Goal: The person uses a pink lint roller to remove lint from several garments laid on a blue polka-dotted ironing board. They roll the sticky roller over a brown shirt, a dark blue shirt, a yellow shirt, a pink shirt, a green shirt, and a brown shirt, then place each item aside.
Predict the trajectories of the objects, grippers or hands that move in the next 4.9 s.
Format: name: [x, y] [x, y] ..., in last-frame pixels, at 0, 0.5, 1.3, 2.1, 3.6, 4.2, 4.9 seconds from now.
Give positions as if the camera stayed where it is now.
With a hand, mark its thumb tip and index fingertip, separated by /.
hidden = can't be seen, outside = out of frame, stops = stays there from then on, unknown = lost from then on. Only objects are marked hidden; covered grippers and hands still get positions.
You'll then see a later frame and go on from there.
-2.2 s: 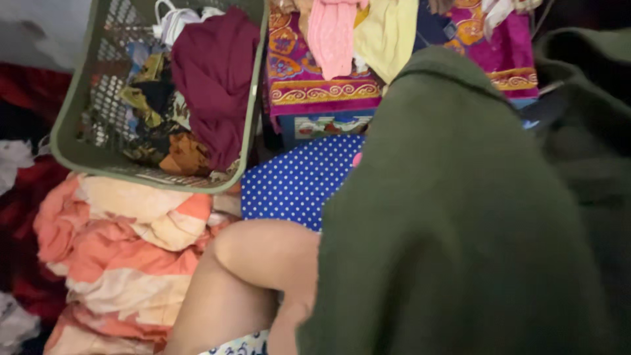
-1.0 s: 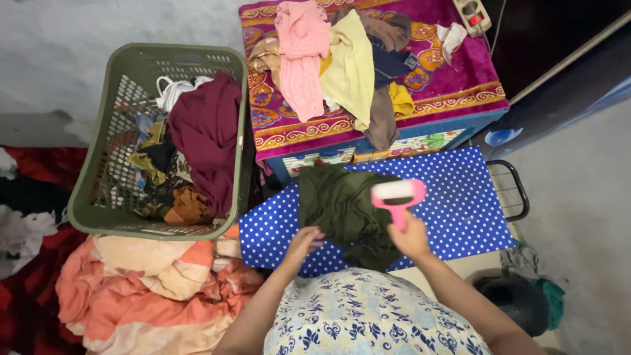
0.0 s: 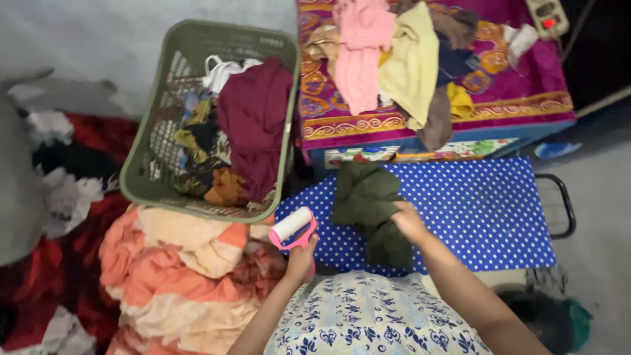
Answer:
pink lint roller: [295, 233] [319, 212] [409, 247] [345, 228] [259, 190] [295, 210] [463, 227]
dark green shirt: [372, 212] [372, 240] [597, 310] [584, 338] stops
small rust-brown shirt: [227, 187] [227, 187] [227, 187] [227, 187] [212, 194] [256, 209] [435, 272]
left hand: [314, 237]/[313, 229] [346, 218]/[358, 217] [425, 269]/[431, 267] [364, 242]/[365, 232] [234, 207]/[233, 193] [278, 202]/[283, 198] [426, 269]/[428, 254]
right hand: [392, 217]/[385, 210] [367, 248]/[387, 202] outside/[498, 349] [365, 261]/[358, 246] [267, 217]/[265, 212] [286, 238]/[292, 221] [454, 258]/[441, 235]

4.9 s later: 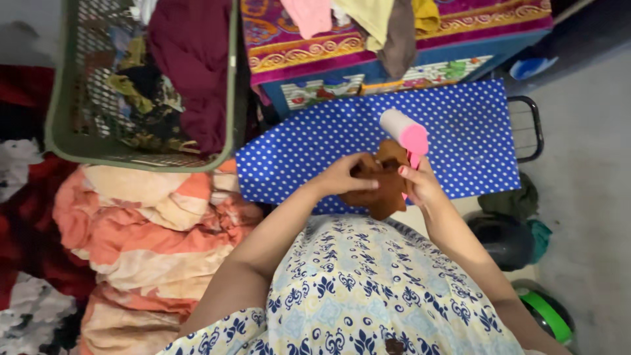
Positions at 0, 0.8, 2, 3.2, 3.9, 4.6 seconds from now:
pink lint roller: [407, 138] [445, 104] [377, 140] [455, 48] [391, 171] [334, 167]
small rust-brown shirt: [381, 183] [405, 151] [326, 140] [355, 83] [352, 143] [352, 136]
left hand: [375, 184]/[377, 170] [361, 156]/[360, 147] [325, 193]/[317, 198] [282, 78]/[279, 62] [316, 189]/[302, 182] [315, 191]/[311, 185]
right hand: [399, 168]/[388, 149] [451, 128]/[448, 119] [384, 155]/[384, 149] [440, 77]/[443, 73] [398, 179]/[403, 174] [342, 167]/[344, 163]

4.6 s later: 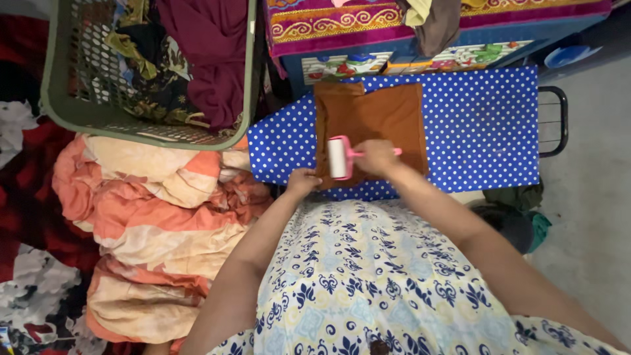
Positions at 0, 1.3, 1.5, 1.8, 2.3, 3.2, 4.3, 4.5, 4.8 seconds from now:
pink lint roller: [344, 158] [356, 134] [362, 120] [409, 106] [394, 105] [377, 100] [395, 167] [400, 159] [320, 172]
small rust-brown shirt: [373, 128] [373, 128] [373, 128] [373, 128] [373, 128] [361, 157] [368, 135] stops
left hand: [322, 180]/[318, 172] [315, 178]/[328, 151] [316, 188]/[327, 152] [319, 169]/[320, 158] [329, 149]/[322, 134] [337, 138]/[343, 132] [311, 182]/[320, 181] [308, 175]/[313, 171] [305, 155]/[307, 150]
right hand: [353, 159]/[356, 154] [363, 138]/[369, 133] [368, 132]/[376, 119] [412, 111]/[419, 107] [400, 102]/[410, 102] [371, 112]/[365, 114] [397, 184]/[406, 174] [404, 168]/[411, 167] [330, 175]/[335, 173]

